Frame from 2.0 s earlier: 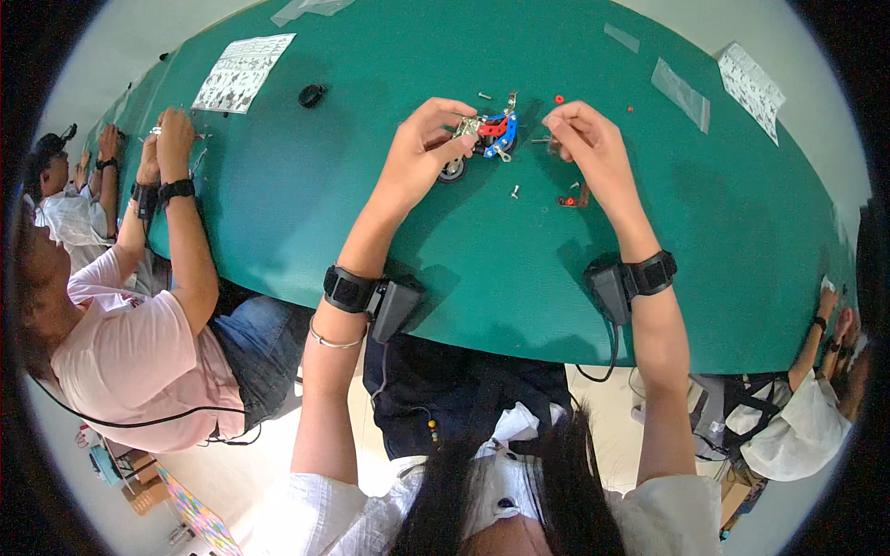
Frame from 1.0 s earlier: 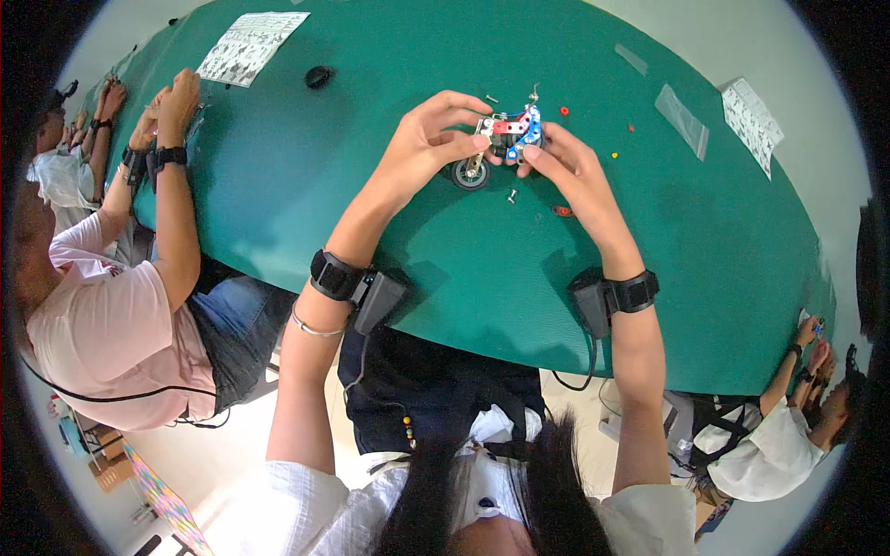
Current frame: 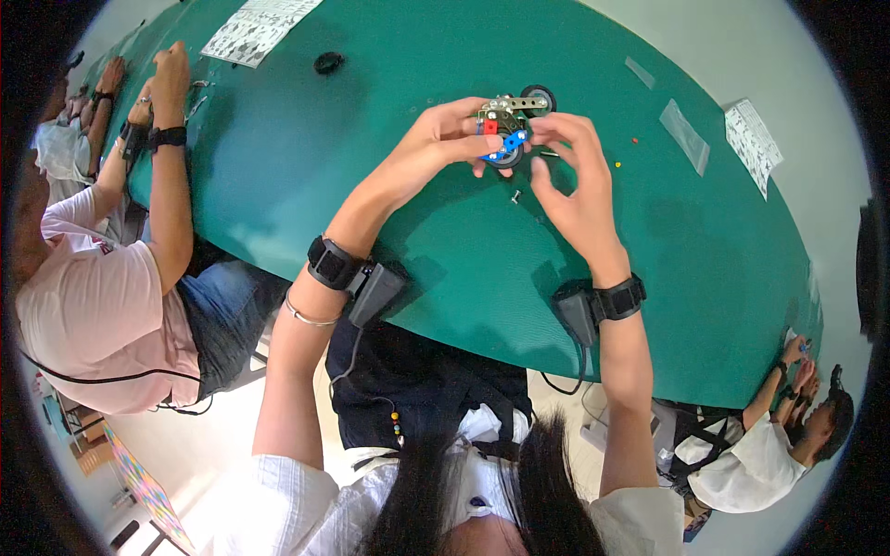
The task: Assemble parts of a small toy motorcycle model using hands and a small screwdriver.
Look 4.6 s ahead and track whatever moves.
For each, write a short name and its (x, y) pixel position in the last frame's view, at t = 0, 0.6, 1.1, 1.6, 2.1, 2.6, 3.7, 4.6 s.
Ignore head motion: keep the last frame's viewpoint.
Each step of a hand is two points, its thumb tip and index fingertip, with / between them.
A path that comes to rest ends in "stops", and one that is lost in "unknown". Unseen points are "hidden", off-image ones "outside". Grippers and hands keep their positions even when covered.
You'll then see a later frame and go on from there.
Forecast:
toy motorcycle model: (509, 128) (513, 135) (514, 141) (500, 146) (505, 151) (504, 139) stops
left hand: (503, 141)/(516, 119) (514, 158)/(523, 118) (516, 169)/(525, 134) (485, 142)/(499, 130) (478, 145)/(485, 135) (478, 122)/(477, 74) (494, 146)/(500, 99) (501, 134)/(505, 104)
right hand: (532, 160)/(534, 129) (525, 153)/(533, 143) (521, 155)/(538, 145) (564, 140)/(570, 120) (528, 160)/(529, 139) (513, 177)/(524, 157) (526, 171)/(539, 150) (518, 173)/(520, 145)

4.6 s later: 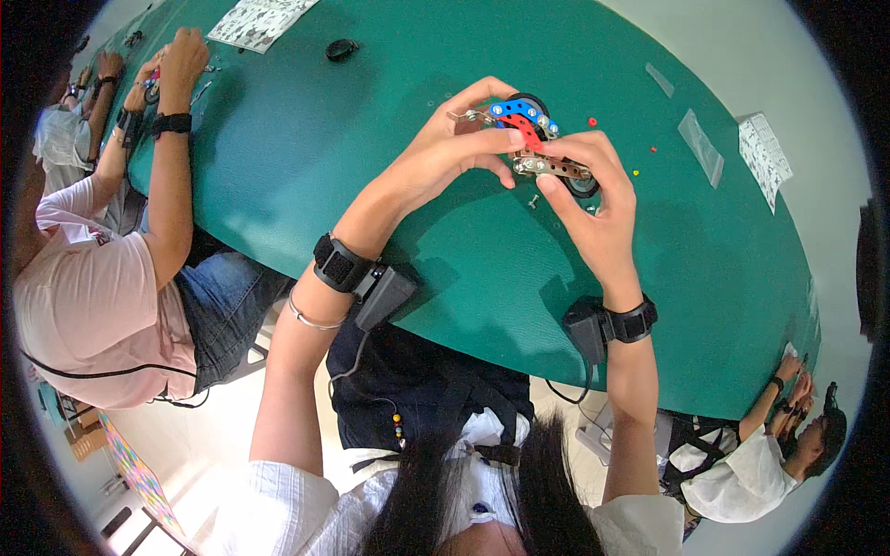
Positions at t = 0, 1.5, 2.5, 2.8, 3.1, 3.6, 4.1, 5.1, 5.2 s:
toy motorcycle model: (534, 142) (531, 165) (529, 161) (527, 158) (532, 168) (531, 154) (525, 152) (515, 142) (516, 142)
left hand: (524, 136)/(528, 105) (534, 177)/(532, 149) (528, 169)/(529, 142) (525, 169)/(526, 142) (527, 174)/(527, 152) (521, 158)/(526, 135) (525, 167)/(526, 137) (503, 145)/(501, 117) (502, 138)/(497, 118)
right hand: (539, 178)/(544, 149) (543, 169)/(556, 142) (552, 165)/(554, 141) (547, 182)/(549, 162) (566, 157)/(567, 147) (584, 155)/(585, 147) (548, 176)/(549, 169) (607, 156)/(607, 145) (608, 161)/(608, 149)

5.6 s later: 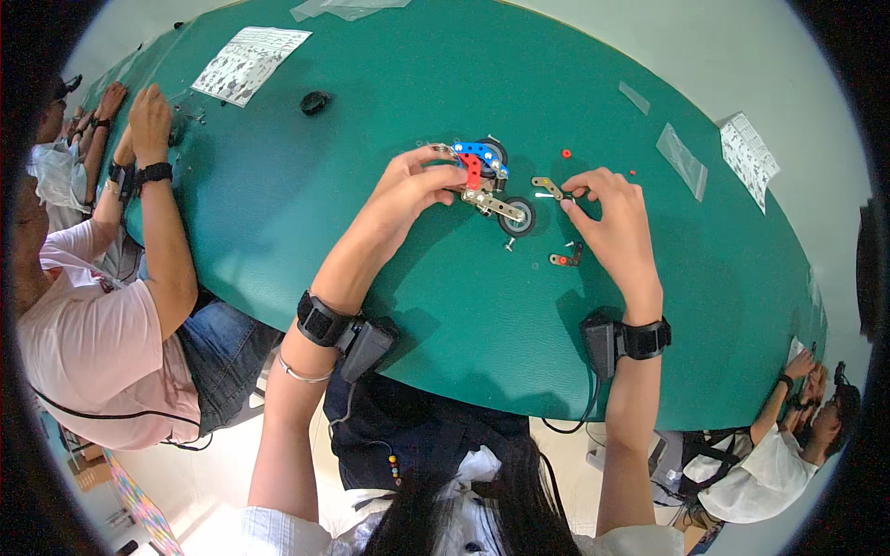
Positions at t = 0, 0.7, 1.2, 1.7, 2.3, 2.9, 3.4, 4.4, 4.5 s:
toy motorcycle model: (485, 182) (488, 185) (497, 202) (494, 223) (499, 220) (570, 212) (549, 212) (407, 136) (408, 137)
left hand: (468, 170)/(471, 166) (470, 186)/(469, 171) (474, 186)/(482, 179) (486, 202)/(498, 198) (490, 194)/(502, 191) (472, 169)/(490, 178) (481, 177)/(499, 185) (397, 125)/(408, 120) (399, 126)/(407, 121)
right hand: (570, 205)/(573, 192) (567, 206)/(571, 192) (548, 195)/(550, 179) (517, 210)/(509, 196) (518, 202)/(508, 194) (573, 184)/(514, 183) (561, 178)/(521, 182) (545, 199)/(543, 181) (557, 188)/(558, 169)

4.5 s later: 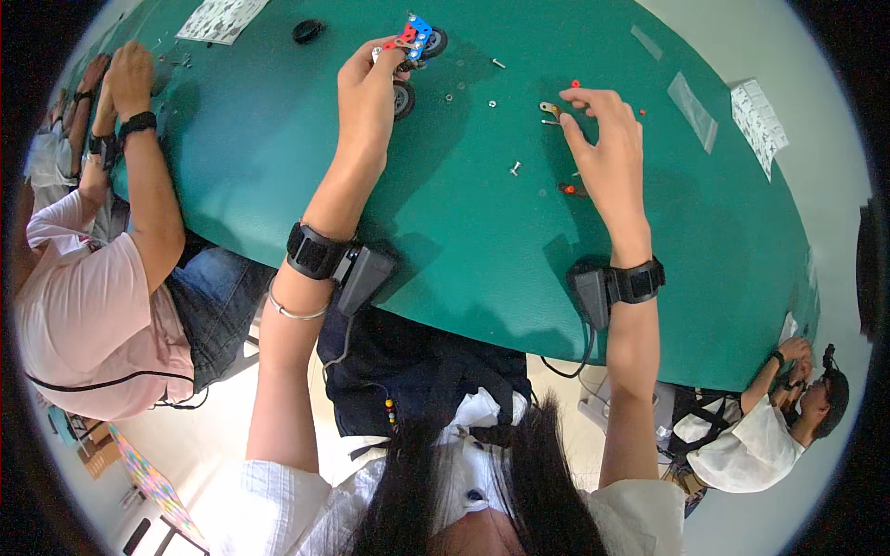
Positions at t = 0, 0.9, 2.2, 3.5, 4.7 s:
toy motorcycle model: (410, 58) (493, 105) (517, 108) (496, 96) (507, 102)
small angled metal plate with holes: (551, 108) (505, 120) (518, 122) (497, 107) (508, 113)
left hand: (401, 46)/(410, 43) (490, 104)/(485, 82) (510, 111)/(510, 89) (485, 89)/(478, 83) (500, 104)/(487, 83)
right hand: (568, 117)/(569, 98) (512, 130)/(516, 123) (529, 117)/(532, 111) (504, 131)/(511, 125) (510, 129)/(513, 135)

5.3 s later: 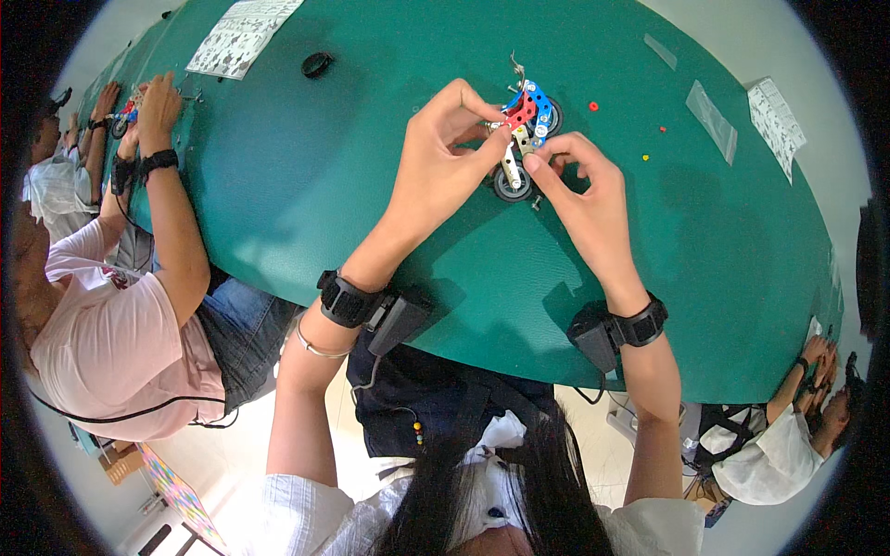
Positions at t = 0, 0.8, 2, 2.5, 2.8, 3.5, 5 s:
toy motorcycle model: (523, 132) (543, 156) (526, 155) (540, 148) (550, 147) (531, 145) (526, 162)
small angled metal plate with holes: (524, 142) hidden (526, 165) (528, 168) (528, 165) (527, 157) (519, 173)
left hand: (511, 132)/(495, 122) (535, 164)/(520, 140) (518, 149)/(499, 136) (524, 153)/(506, 140) (524, 161)/(514, 147) (516, 140)/(493, 130) (512, 157)/(497, 149)
right hand: (527, 163)/(539, 164) (558, 168)/(563, 145) (562, 154)/(561, 134) (571, 153)/(572, 133) (585, 154)/(594, 131) (577, 148)/(586, 120) (540, 180)/(556, 127)

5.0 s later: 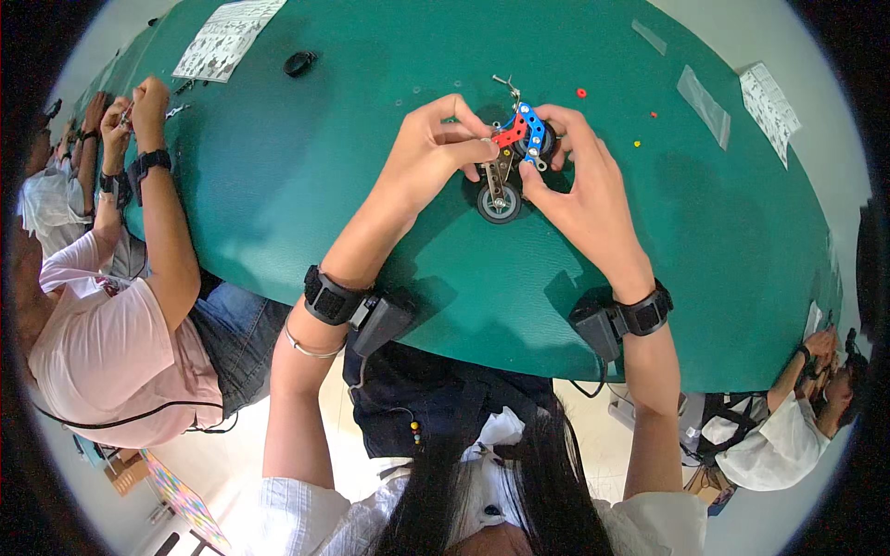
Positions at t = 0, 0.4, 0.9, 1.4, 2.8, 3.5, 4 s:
toy motorcycle model: (512, 153) (511, 141) (510, 142) (516, 137) (514, 124) (492, 137) (502, 149)
small angled metal plate with holes: (505, 164) (503, 152) hidden hidden (518, 133) (536, 161) hidden
left hand: (497, 148)/(481, 140) (495, 143)/(478, 126) (493, 133)/(479, 119) (498, 131)/(487, 115) (504, 135)/(494, 93) (495, 123)/(495, 118) (504, 130)/(503, 122)
right hand: (526, 170)/(541, 115) (527, 163)/(547, 102) (522, 169)/(541, 102) (523, 163)/(544, 93) (525, 144)/(526, 144) (546, 162)/(548, 158) (515, 159)/(534, 151)

